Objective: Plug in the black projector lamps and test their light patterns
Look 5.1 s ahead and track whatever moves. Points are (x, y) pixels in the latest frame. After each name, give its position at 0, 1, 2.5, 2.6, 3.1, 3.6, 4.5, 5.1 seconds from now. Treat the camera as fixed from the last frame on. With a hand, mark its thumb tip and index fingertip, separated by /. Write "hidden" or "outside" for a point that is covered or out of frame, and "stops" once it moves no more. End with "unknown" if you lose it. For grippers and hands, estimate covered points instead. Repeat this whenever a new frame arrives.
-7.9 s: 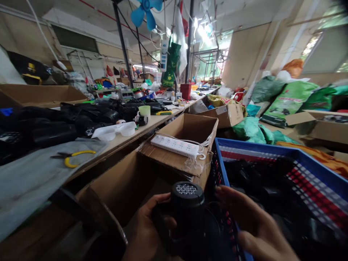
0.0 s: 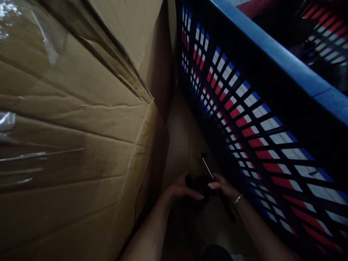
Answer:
black projector lamp: (198, 188) (195, 181) (187, 170) (187, 171) (188, 172) (185, 169) stops
small mallet with yellow and black head: (214, 182) (216, 177) (213, 182) (221, 181) (222, 181) (212, 184) (211, 181) (208, 181)
left hand: (200, 198)/(196, 174) (198, 198)/(188, 170) (190, 179)/(181, 166) (189, 179)/(180, 166) (189, 182)/(179, 169) (183, 186)/(182, 178) (191, 177)/(184, 164) (195, 181)/(183, 160)
right hand: (209, 183)/(205, 176) (206, 176)/(205, 171) (211, 183)/(209, 172) (216, 183)/(217, 169) (216, 180)/(215, 174) (201, 176)/(205, 173) (198, 174)/(202, 173) (199, 172)/(201, 174)

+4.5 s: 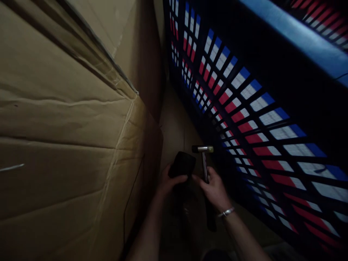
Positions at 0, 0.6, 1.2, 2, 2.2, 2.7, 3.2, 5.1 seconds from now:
black projector lamp: (182, 167) (182, 167) (183, 164) (183, 166) (185, 170) (199, 190) (203, 212) (187, 178)
small mallet with yellow and black head: (207, 181) (204, 181) (207, 176) (210, 178) (220, 187) (223, 190) (236, 201) hidden
left hand: (186, 178)/(178, 164) (190, 183)/(177, 160) (176, 171)/(181, 158) (177, 174)/(180, 160) (188, 183)/(180, 161) (208, 222)/(202, 175) outside/(217, 186) (188, 178)/(187, 176)
right hand: (193, 175)/(198, 173) (194, 173)/(197, 174) (204, 175)/(200, 165) (207, 176)/(204, 169) (209, 177)/(209, 171) (217, 186)/(206, 169) (224, 193)/(213, 179) unknown

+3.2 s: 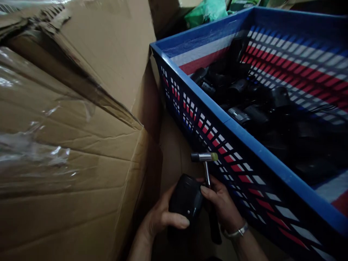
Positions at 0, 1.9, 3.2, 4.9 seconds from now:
black projector lamp: (186, 201) (185, 191) hidden hidden
left hand: (187, 226)/(195, 182) (185, 190)/(185, 189) unknown

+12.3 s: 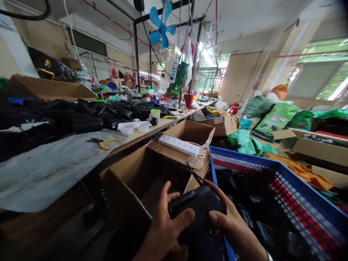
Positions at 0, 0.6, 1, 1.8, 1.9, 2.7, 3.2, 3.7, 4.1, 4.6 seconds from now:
black projector lamp: (196, 213) (204, 204) (192, 184) (164, 162) (165, 162) (163, 163) (166, 163) (168, 163) stops
right hand: (213, 213)/(208, 184) (206, 215)/(221, 185) (221, 193)/(223, 175) (187, 140)/(187, 143) (185, 140)/(186, 143) (184, 144)/(184, 142) stops

